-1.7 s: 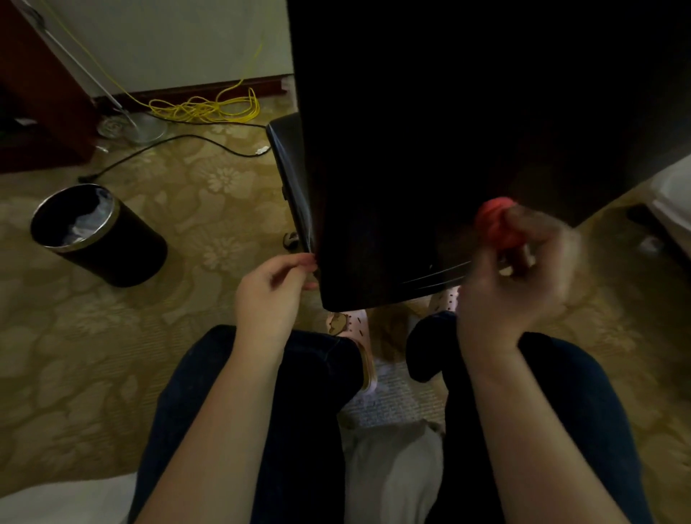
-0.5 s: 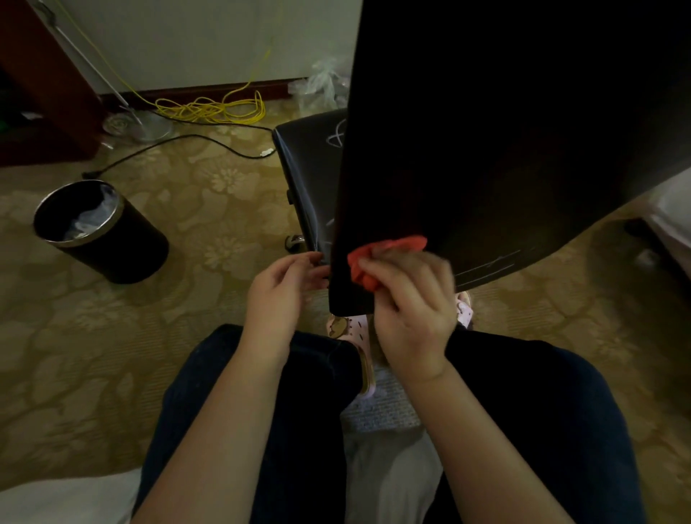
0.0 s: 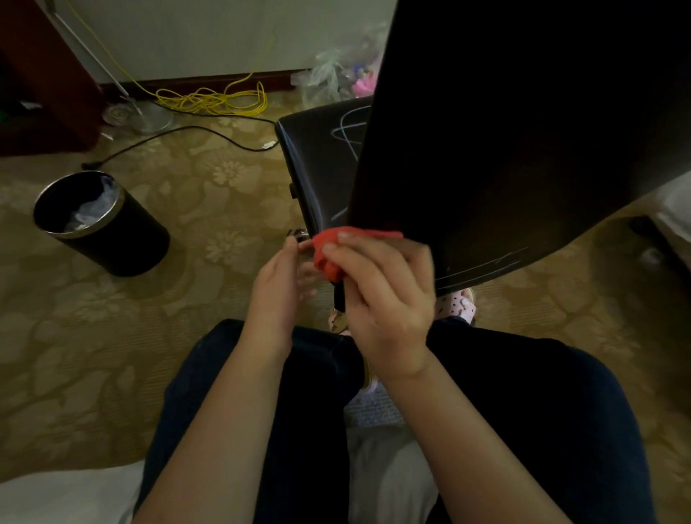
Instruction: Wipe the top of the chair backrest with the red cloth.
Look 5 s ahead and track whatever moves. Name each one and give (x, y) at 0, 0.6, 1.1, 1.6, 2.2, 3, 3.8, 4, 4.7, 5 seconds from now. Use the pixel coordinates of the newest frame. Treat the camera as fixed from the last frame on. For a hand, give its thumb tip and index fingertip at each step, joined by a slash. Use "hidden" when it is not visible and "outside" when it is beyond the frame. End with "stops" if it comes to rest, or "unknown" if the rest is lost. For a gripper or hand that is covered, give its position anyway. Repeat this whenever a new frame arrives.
red cloth: (340, 247) (341, 260) (421, 270) (377, 279) (385, 280) (522, 274) (443, 277) (440, 279) (500, 278) (568, 281)
black swivel office chair: (502, 130) (493, 142) (476, 143) (444, 139) (433, 141) (429, 142) (431, 142) (434, 145) (445, 144) (450, 147)
left hand: (290, 235)/(322, 240) (292, 239)/(327, 252) (342, 276)/(332, 257) (328, 266)/(322, 259) (325, 268)/(320, 254) (352, 268)/(310, 236) (372, 283)/(337, 242) (373, 286)/(340, 244) (395, 290)/(366, 242) (425, 295)/(401, 246)
right hand: (348, 243)/(340, 233) (357, 259)/(347, 252) (430, 278)/(428, 264) (378, 296)/(380, 273) (379, 288)/(388, 276) (514, 279)/(533, 274) (432, 279)/(452, 271) (434, 278)/(453, 269) (498, 280)/(517, 271) (553, 289)/(580, 278)

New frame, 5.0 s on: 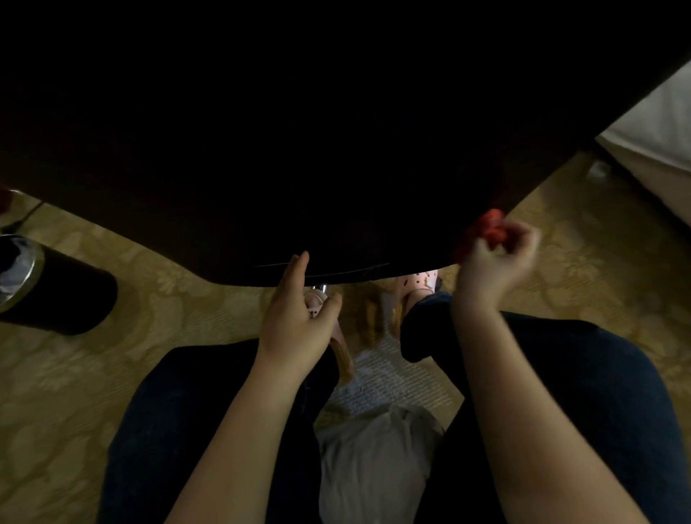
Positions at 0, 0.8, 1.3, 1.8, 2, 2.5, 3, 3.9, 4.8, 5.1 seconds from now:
red cloth: (487, 231) (412, 266) (402, 270) (431, 256) (401, 267) (373, 270) (427, 258) (431, 276) (408, 265) (388, 274)
black swivel office chair: (318, 124) (328, 133) (325, 139) (325, 136) (330, 136) (331, 141) (333, 143) (332, 143) (304, 131) (296, 133)
left hand: (339, 289)/(305, 243) (348, 285)/(311, 235) (345, 289)/(307, 246) (344, 291)/(307, 250) (343, 292)/(310, 250) (355, 295)/(324, 255) (349, 294)/(316, 253) (348, 292)/(312, 250) (266, 283)/(229, 252) (211, 265)/(172, 242)
right hand: (476, 244)/(496, 227) (407, 268)/(412, 257) (401, 270)/(406, 259) (423, 267)/(431, 250) (399, 269)/(405, 256) (368, 278)/(372, 264) (419, 267)/(429, 252) (434, 273)/(442, 265) (411, 264)/(420, 257) (391, 267)/(402, 259)

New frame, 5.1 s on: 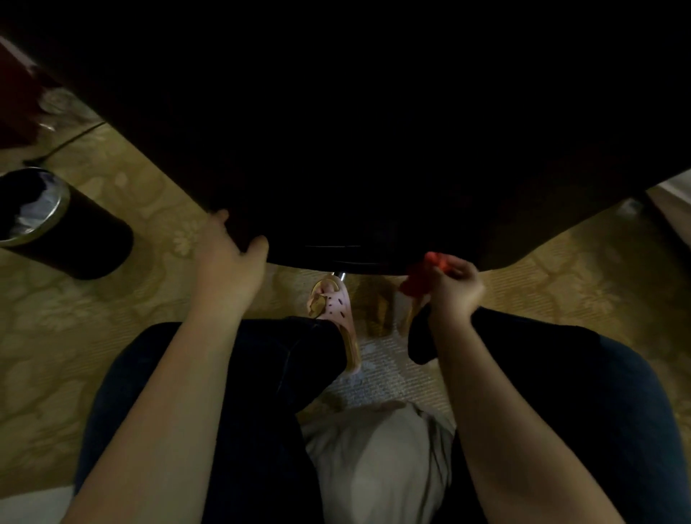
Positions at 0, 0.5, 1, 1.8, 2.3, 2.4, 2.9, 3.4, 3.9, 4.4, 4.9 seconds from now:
red cloth: (424, 272) (401, 263) (355, 265) (385, 270) (303, 303) (334, 286) (376, 271) (363, 263) (311, 256) (323, 302) (345, 292)
black swivel office chair: (373, 113) (372, 116) (375, 117) (406, 117) (416, 117) (421, 120) (442, 113) (426, 122) (429, 131) (397, 134) (374, 126)
left hand: (262, 231)/(225, 201) (226, 211)/(183, 184) (235, 221)/(201, 188) (297, 246)/(268, 234) (305, 254)/(281, 242) (304, 258)/(285, 248) (320, 256)/(299, 253) (282, 263)/(295, 252) (268, 258)/(289, 246) (279, 267)/(286, 253) (313, 287)/(319, 268)
right hand: (428, 266)/(442, 260) (402, 264)/(413, 256) (355, 258)/(363, 255) (384, 275)/(391, 262) (306, 298)/(310, 293) (333, 287)/(337, 276) (371, 283)/(375, 265) (362, 279)/(351, 270) (322, 258)/(323, 250) (329, 309)/(325, 295) (340, 293)/(346, 288)

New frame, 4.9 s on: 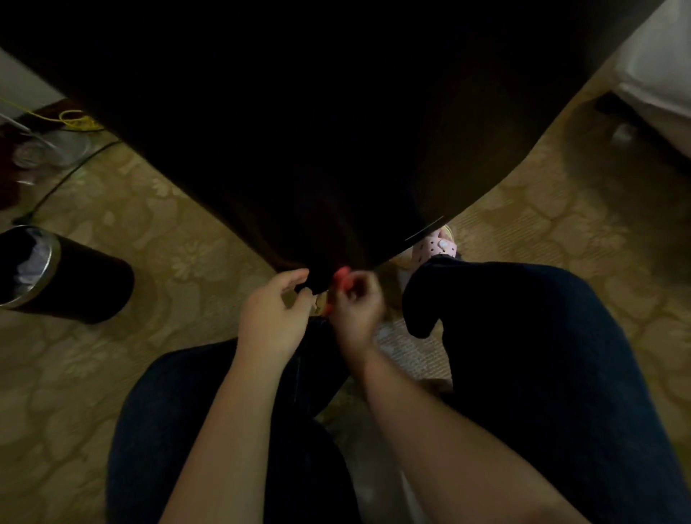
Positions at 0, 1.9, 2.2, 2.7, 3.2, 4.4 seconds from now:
red cloth: (341, 283) (409, 259) (398, 263) (326, 290) (293, 316) (382, 256)
black swivel office chair: (329, 108) (330, 102) (322, 104) (325, 101) (364, 82) (350, 67)
left hand: (305, 286)/(308, 266) (221, 248)/(175, 224) (228, 261)/(180, 229) (248, 271)/(231, 246) (288, 284)/(276, 254) (289, 257)/(271, 264)
right hand: (337, 286)/(341, 280) (400, 264)/(409, 253) (394, 261)/(404, 258) (332, 286)/(340, 281) (283, 314)/(289, 306) (373, 260)/(382, 247)

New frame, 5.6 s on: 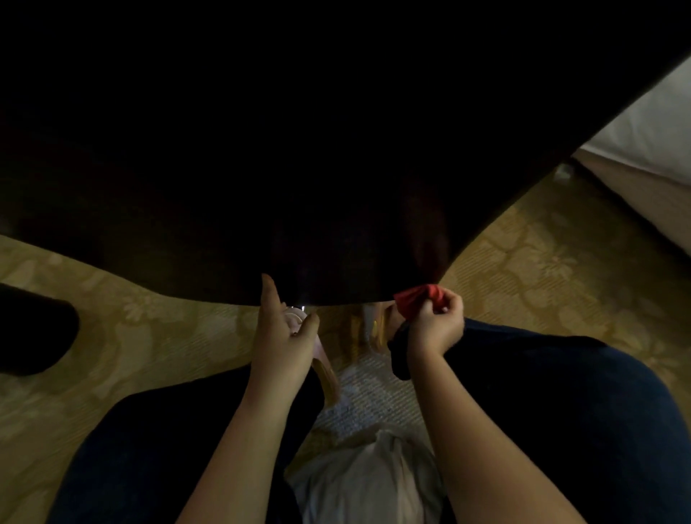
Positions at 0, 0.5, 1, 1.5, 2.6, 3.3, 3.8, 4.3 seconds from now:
red cloth: (420, 299) (469, 256) (428, 302) (385, 307) (383, 289) hidden hidden hidden
black swivel office chair: (302, 130) (291, 124) (279, 123) (284, 129) (277, 140) hidden hidden hidden
left hand: (317, 311)/(265, 269) (319, 312)/(268, 268) (321, 318)/(282, 273) (318, 318)/(278, 274) (293, 309)/(261, 269) unknown
right hand: (429, 299)/(432, 292) (468, 262)/(489, 250) (435, 304)/(439, 294) (381, 304)/(392, 299) (394, 281)/(403, 271) unknown

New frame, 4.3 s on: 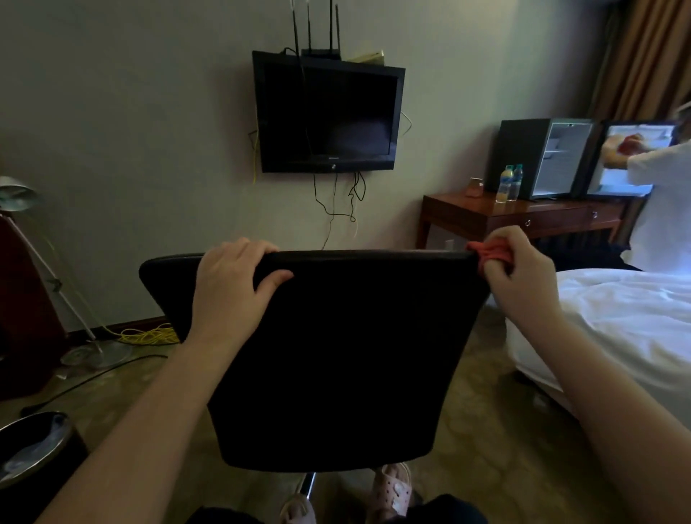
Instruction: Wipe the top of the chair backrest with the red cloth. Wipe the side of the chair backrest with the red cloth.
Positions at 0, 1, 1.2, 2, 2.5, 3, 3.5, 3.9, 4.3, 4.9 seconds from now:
red cloth: (491, 253) (268, 269) (270, 266) (278, 272) (483, 240) (374, 262) (442, 316) (428, 339) (399, 322) (392, 306)
black swivel office chair: (324, 357) (344, 356) (339, 357) (331, 353) (353, 359) (330, 359) (287, 372) (286, 382) (280, 403) (308, 402)
left hand: (286, 271)/(274, 260) (225, 277)/(221, 263) (211, 279)/(217, 265) (160, 235)/(189, 251) (375, 278)/(364, 254) (353, 260)/(348, 263) (367, 278)/(347, 271) (348, 285)/(305, 274) (285, 288)/(257, 290) (259, 277)/(243, 282)
right hand: (489, 259)/(486, 248) (261, 269)/(259, 254) (257, 264)/(267, 258) (267, 267)/(268, 255) (481, 237)/(480, 237) (372, 257)/(372, 253) (439, 302)/(438, 294) (420, 323)/(422, 303) (388, 305)/(405, 276) (386, 290)/(398, 271)

